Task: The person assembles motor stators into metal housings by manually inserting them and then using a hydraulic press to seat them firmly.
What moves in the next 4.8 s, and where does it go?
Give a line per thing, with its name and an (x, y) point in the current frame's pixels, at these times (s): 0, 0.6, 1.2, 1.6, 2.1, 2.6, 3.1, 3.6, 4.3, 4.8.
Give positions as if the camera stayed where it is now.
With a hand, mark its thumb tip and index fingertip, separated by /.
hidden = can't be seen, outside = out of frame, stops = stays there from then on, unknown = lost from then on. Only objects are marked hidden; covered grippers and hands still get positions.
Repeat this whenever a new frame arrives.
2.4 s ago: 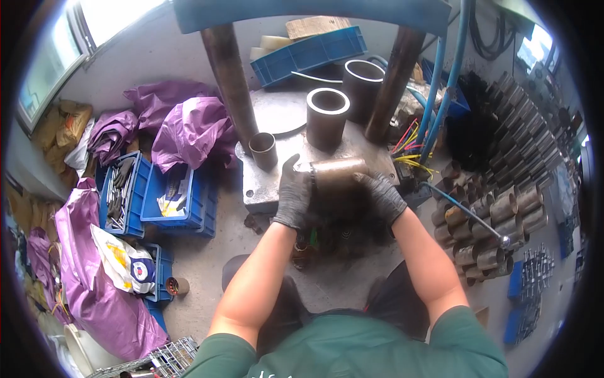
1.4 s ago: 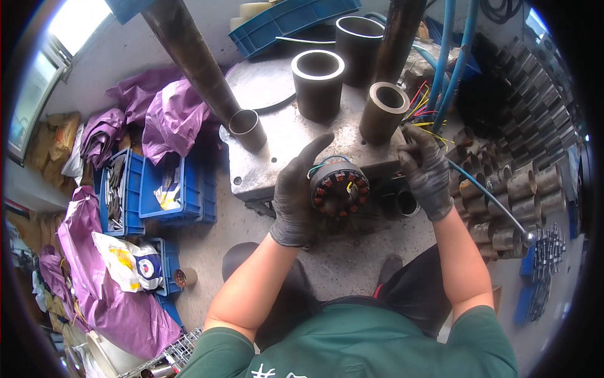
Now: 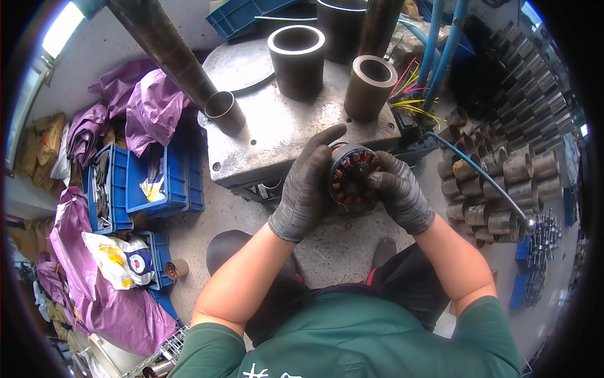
motor stator with copper windings: (355, 177) (366, 152) (351, 163) (359, 169) (459, 204) (497, 355) (464, 372) hidden hidden hidden
left hand: (330, 151)/(339, 128) (324, 144)/(345, 154) (347, 170)/(338, 137) (354, 176)/(344, 141) (360, 190)/(363, 178) (363, 215)/(368, 204) (346, 212)/(356, 203) (345, 207)/(352, 197) (148, 289)/(148, 282) outside
right hand: (370, 175)/(358, 165) (376, 166)/(382, 145) (381, 177)/(371, 138) (368, 186)/(363, 144) (459, 209)/(464, 191) (500, 354)/(501, 354) (464, 377)/(463, 376) (520, 291)/(519, 289) (378, 192)/(373, 188) (369, 181)/(361, 178)

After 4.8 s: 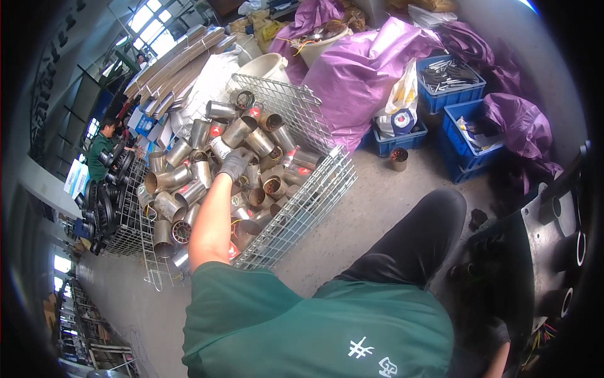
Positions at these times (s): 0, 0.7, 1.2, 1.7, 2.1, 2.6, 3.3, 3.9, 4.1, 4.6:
shiny cylindrical motor housing: hidden hidden hidden hidden hidden hidden (331, 137) (543, 304) (534, 316) (535, 310)
left hand: (254, 155)/(249, 153) (274, 187)/(270, 183) (303, 196)/(296, 182) (311, 204)/(306, 199) (310, 202)/(305, 199) (318, 196)/(309, 193) (317, 135)/(321, 120) (549, 270)/(535, 302) (541, 287)/(525, 321) (526, 304)/(538, 288)
right hand: (486, 327)/(488, 320) (492, 336)/(493, 331) (493, 339)/(494, 334) (490, 341)/(491, 338) (488, 338)/(489, 335) (488, 351)/(489, 349) (484, 333)/(496, 316) (513, 327)/(542, 317) (509, 332)/(535, 328) (521, 330)/(534, 324)

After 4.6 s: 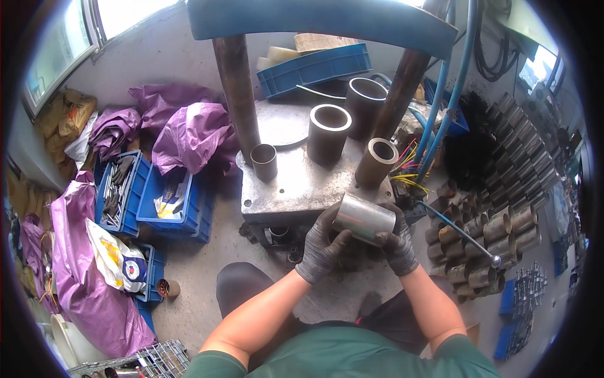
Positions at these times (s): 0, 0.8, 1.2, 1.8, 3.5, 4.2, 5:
thick-walled steel pressing sleeve: (377, 163) (377, 163) (377, 163) (377, 163) (377, 163) (369, 172) (326, 61)
shiny cylindrical motor housing: (364, 219) (356, 145) (338, 100) (337, 102) (330, 105) stops
blue press lever with ball knob: (460, 230) (460, 230) hidden hidden (474, 224) (485, 197) (478, 204)
left hand: (350, 231)/(341, 206) (340, 203)/(339, 199) (367, 267)/(365, 250) (367, 260)/(383, 251) (359, 250)/(361, 235) (378, 175)/(362, 156) (334, 60)/(314, 42)
right hand: (380, 237)/(384, 205) (371, 144)/(388, 106) (337, 87)/(353, 68) (326, 79)/(335, 68) (481, 226)/(486, 218) (482, 152)/(480, 151) (481, 162)/(481, 164)

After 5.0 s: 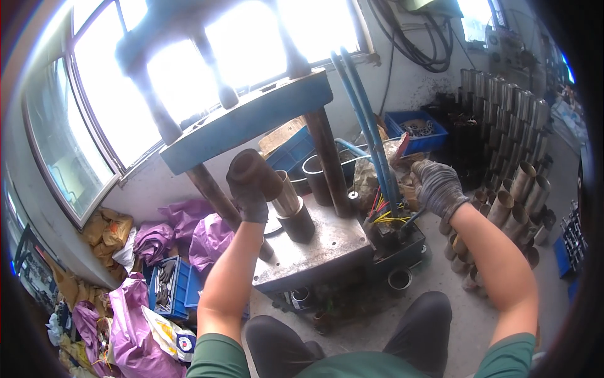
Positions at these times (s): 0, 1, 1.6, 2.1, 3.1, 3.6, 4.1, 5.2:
thick-walled steel pressing sleeve: (256, 174) (272, 171) (272, 171) (272, 171) (274, 171) (272, 172) (271, 174) (295, 202)
small thin-walled steel tube: (265, 250) (265, 250) (262, 229) (259, 150) (262, 154) (261, 157) (260, 160) (257, 180)
blue press lever with ball knob: (415, 215) (425, 235) (418, 239) (423, 241) (427, 262) (427, 260) stops
left hand: (262, 169)/(249, 162) (276, 209)/(259, 201) (265, 227)/(257, 229) (258, 151)/(244, 143) (279, 156)/(269, 159) (256, 162)/(261, 158) (274, 169)/(258, 163) (268, 181)/(260, 173)
right hand: (414, 175)/(418, 175) (440, 234)/(439, 220) (435, 260)/(436, 250) (431, 272)/(431, 262) (434, 303)/(443, 301) (431, 299)/(438, 299) (428, 296)/(435, 298) (427, 294)/(434, 296)

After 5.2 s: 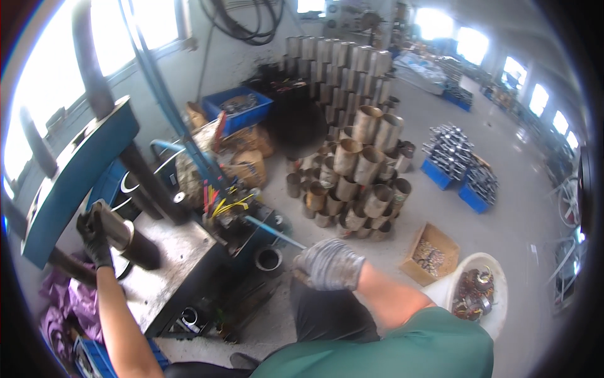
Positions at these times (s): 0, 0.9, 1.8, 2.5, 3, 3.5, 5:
shiny cylindrical motor housing: (114, 227) (112, 225) (101, 256) (121, 285) (117, 290) (175, 283) (172, 287)
small thin-walled steel tube: (87, 222) (124, 290) stops
blue press lever with ball knob: (278, 233) (241, 184) (256, 195) (273, 221) stops
left hand: (99, 217)/(90, 211) (115, 220)/(109, 231) (97, 258)/(85, 243) (134, 278)/(130, 288) (125, 294)/(109, 289) (148, 289)/(160, 267) (199, 296)/(156, 275)
right hand: (299, 272)/(308, 269) (211, 129)/(214, 126) (251, 153)/(247, 147) (225, 299)/(212, 289) (214, 315)/(197, 296) (208, 278)/(195, 280) (206, 271)/(206, 270)

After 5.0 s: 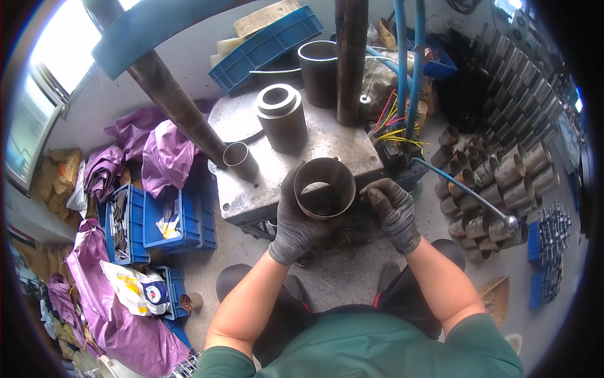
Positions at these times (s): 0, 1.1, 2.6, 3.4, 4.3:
shiny cylindrical motor housing: (325, 190) (351, 176) (358, 209) (532, 221) (526, 210)
left hand: (345, 216)/(304, 165) (321, 188)/(309, 166) (343, 231)/(341, 190) (317, 226)/(312, 228) (295, 235)/(292, 229)
right hand: (370, 193)/(365, 191) (378, 192)/(375, 170) (377, 208)/(369, 190) (536, 228)/(535, 229) (530, 206)/(524, 209)

